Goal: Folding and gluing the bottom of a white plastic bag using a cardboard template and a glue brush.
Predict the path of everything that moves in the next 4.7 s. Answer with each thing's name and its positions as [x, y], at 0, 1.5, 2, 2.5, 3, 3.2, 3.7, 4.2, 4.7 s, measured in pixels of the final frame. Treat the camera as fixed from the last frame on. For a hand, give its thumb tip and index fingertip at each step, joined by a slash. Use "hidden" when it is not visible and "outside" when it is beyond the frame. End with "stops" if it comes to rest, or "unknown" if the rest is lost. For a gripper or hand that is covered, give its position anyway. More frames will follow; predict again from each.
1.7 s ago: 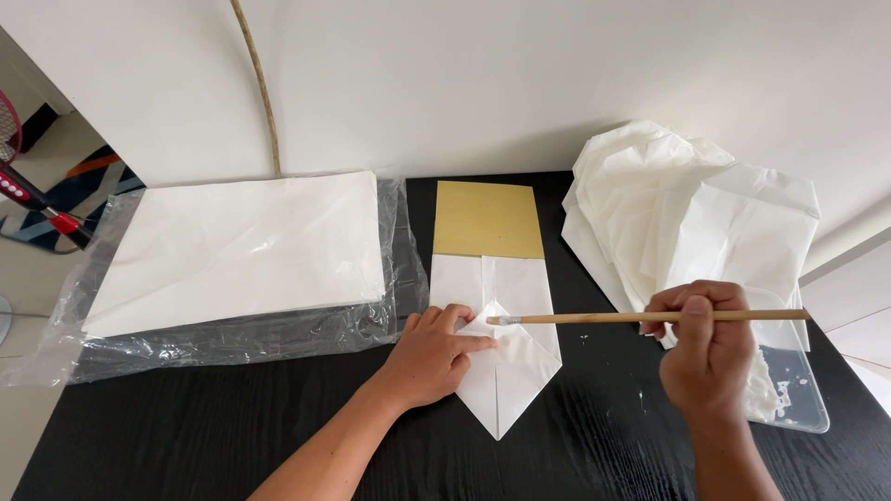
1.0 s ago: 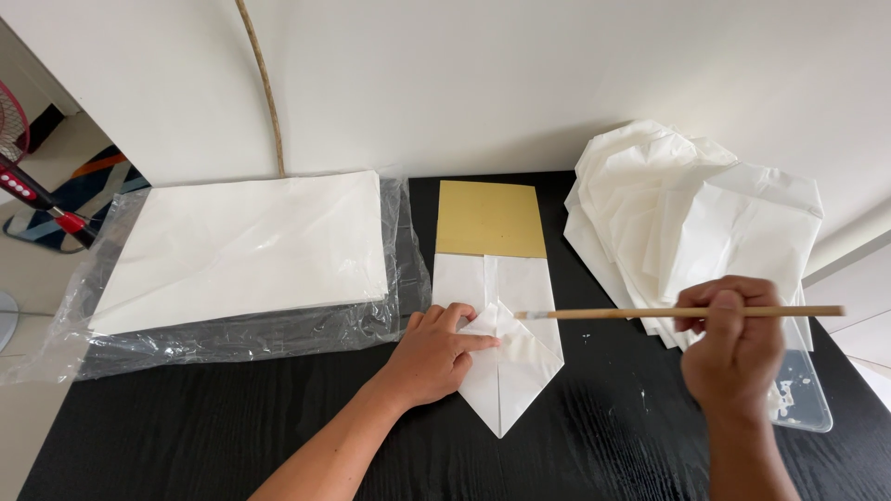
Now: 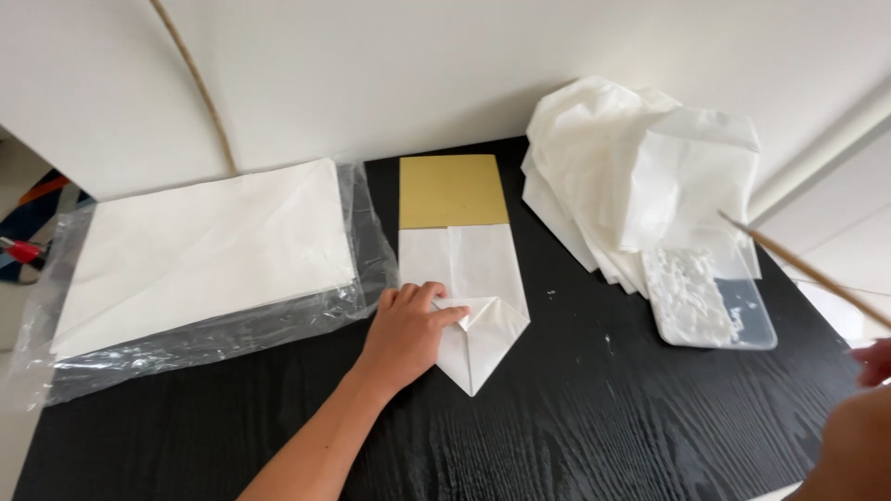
white bag with folded bottom: [464, 296] [458, 293] [455, 295] [453, 295] [454, 302] [447, 312] [452, 338] [480, 428] [474, 440]
yellow cardboard template: [452, 191] [452, 191] [452, 191] [452, 191] [452, 191] [423, 205] [425, 224] [452, 286] [456, 302]
left hand: [438, 319]/[464, 311] [482, 355]/[469, 308] [455, 332]/[468, 305] [455, 314]/[453, 282] [469, 373]/[460, 313] [477, 394]/[457, 328] outside/[450, 406] outside outside

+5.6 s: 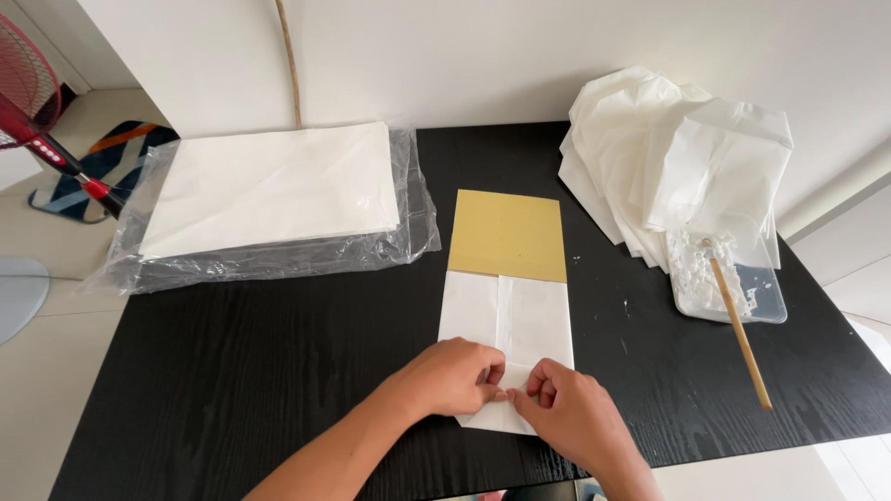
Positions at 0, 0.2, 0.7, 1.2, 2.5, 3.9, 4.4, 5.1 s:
wooden glue brush: [738, 324] [738, 324] [738, 324] [738, 324] [730, 317] [673, 231] [429, 210] [387, 274]
white bag with folded bottom: [507, 349] [508, 350] [507, 349] [507, 288] [509, 272] stops
yellow cardboard template: [508, 235] [508, 182] stops
left hand: [504, 396]/[487, 391] [508, 398]/[482, 380] [506, 393]/[482, 377] [507, 321]/[480, 321] [753, 353]/[764, 339] [680, 214]/[689, 230] [398, 185]/[424, 205] [342, 244]/[370, 261]
right hand: [515, 395]/[534, 408] [520, 403]/[536, 406] [533, 429]/[536, 416] [572, 393]/[576, 385] [797, 334]/[785, 312] [790, 336]/[774, 314] [601, 323]/[586, 323] [538, 348]/[530, 339]

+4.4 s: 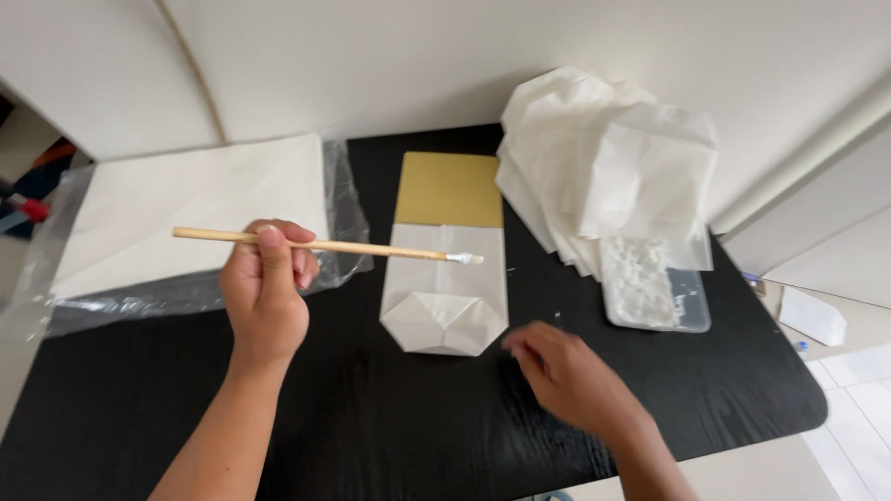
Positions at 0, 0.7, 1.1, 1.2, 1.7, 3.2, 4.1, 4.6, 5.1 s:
wooden glue brush: [329, 246] [285, 304] [319, 300] [327, 296] [337, 293] [333, 293] [316, 308] [308, 326] [313, 333]
left hand: [274, 231]/[312, 247] [234, 289]/[271, 302] [283, 279]/[313, 297] [295, 277]/[323, 298] [312, 273]/[335, 296] [305, 266]/[325, 293] [290, 290]/[316, 309] [282, 306]/[308, 328] [286, 313]/[311, 335]
right hand: [521, 347]/[511, 344] [466, 370]/[457, 362] [468, 369]/[463, 339] [468, 370]/[464, 339] [470, 369]/[464, 333] [479, 364]/[461, 328] stops

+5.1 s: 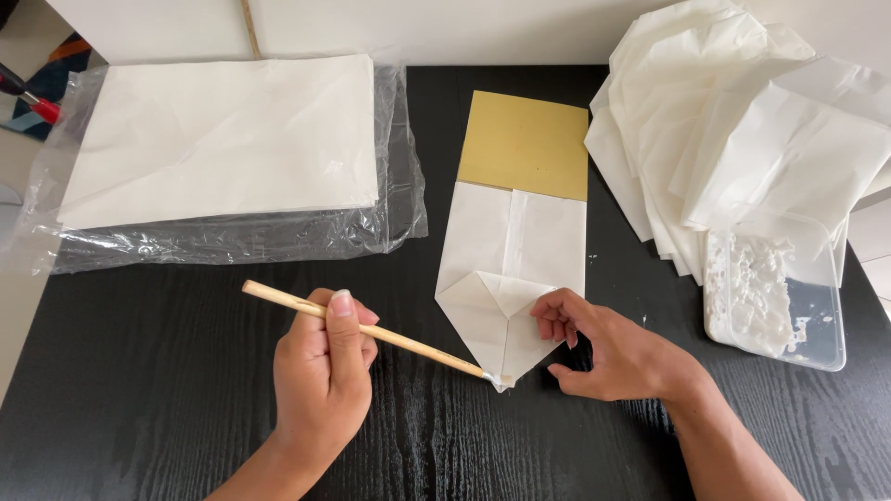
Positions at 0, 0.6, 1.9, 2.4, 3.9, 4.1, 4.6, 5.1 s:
wooden glue brush: [376, 333] [335, 334] [386, 285] [384, 277] [373, 268] [368, 270] [353, 266] [402, 299]
left hand: [344, 303]/[370, 330] [305, 331]/[331, 335] [364, 245]/[381, 276] [372, 241]/[385, 273] [368, 232]/[379, 268] [357, 230]/[371, 266] [334, 224]/[352, 264] [383, 261]/[396, 295]

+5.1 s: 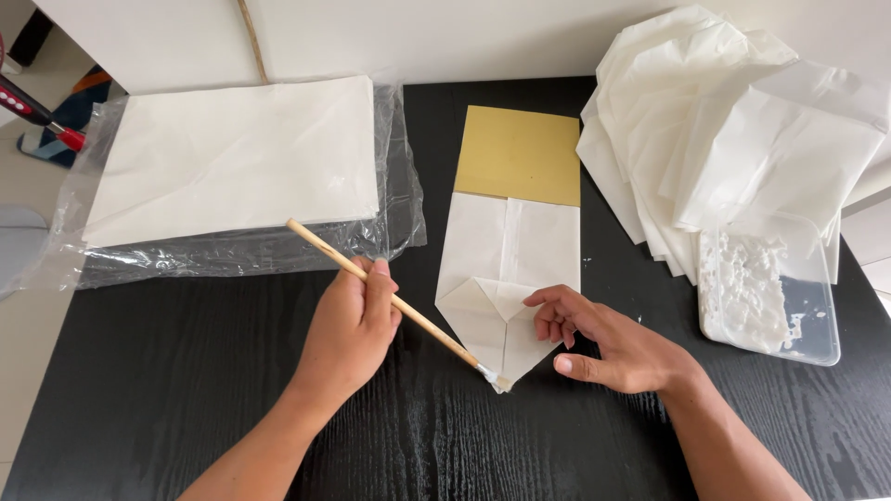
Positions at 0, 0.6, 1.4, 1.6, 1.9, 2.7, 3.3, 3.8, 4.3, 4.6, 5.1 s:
wooden glue brush: [398, 302] [384, 301] [428, 302] [615, 348] [798, 393] [771, 382] stops
white bag with folded bottom: [510, 281] [510, 281] [510, 281] [510, 281] [510, 281] [510, 281] [508, 284] [511, 277] [513, 274] [514, 291] [498, 354]
yellow cardboard template: [518, 156] [518, 156] [518, 156] [518, 156] [518, 156] [518, 156] [518, 156] [518, 156] [518, 156] [515, 168] [513, 223]
left hand: [379, 266]/[393, 299] [369, 265]/[386, 300] [414, 313]/[436, 305] [629, 380]/[634, 356] [817, 424]/[800, 412] [534, 384]/[510, 293] [486, 420]/[486, 280] [496, 345]/[476, 251] [501, 331]/[503, 290] [495, 359]/[501, 330] outside/[478, 421]
right hand: [554, 363]/[526, 308] [556, 361]/[526, 309] [603, 313]/[570, 316] [670, 409]/[649, 407] outside [601, 467]/[598, 452] [513, 412]/[519, 339] [515, 351]/[542, 287] [513, 345]/[519, 301] [507, 388]/[506, 339] outside/[483, 436]

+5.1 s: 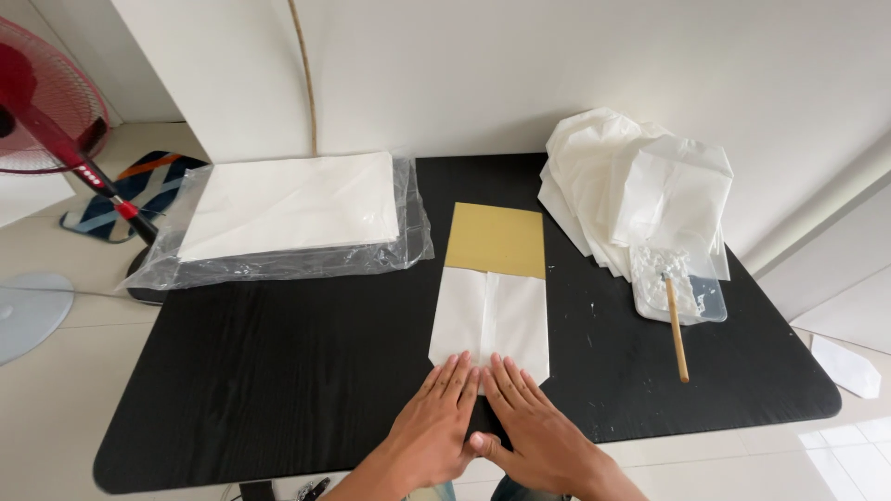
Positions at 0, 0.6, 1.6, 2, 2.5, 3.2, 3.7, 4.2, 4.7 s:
white bag with folded bottom: [490, 331] [469, 364] [462, 353] [444, 411] [443, 416] [443, 416] [443, 416] [434, 329] [404, 319]
yellow cardboard template: [496, 239] [487, 269] [492, 256] [470, 324] [481, 329] [482, 342] [477, 343] [487, 302] [468, 295]
left hand: [487, 433]/[478, 369] [493, 394]/[455, 346] [413, 411]/[356, 383] [421, 434]/[403, 418] [476, 304]/[473, 275] [479, 305]/[468, 277] [479, 304]/[455, 267] [376, 242]/[380, 254] [419, 294]/[429, 274]
right hand: [470, 436]/[481, 367] [490, 238]/[509, 226] [488, 188]/[516, 214] [440, 367]/[441, 321] [433, 395]/[436, 333] [492, 284]/[506, 278] [488, 267]/[506, 276] [538, 253]/[536, 255] [528, 238]/[522, 249]

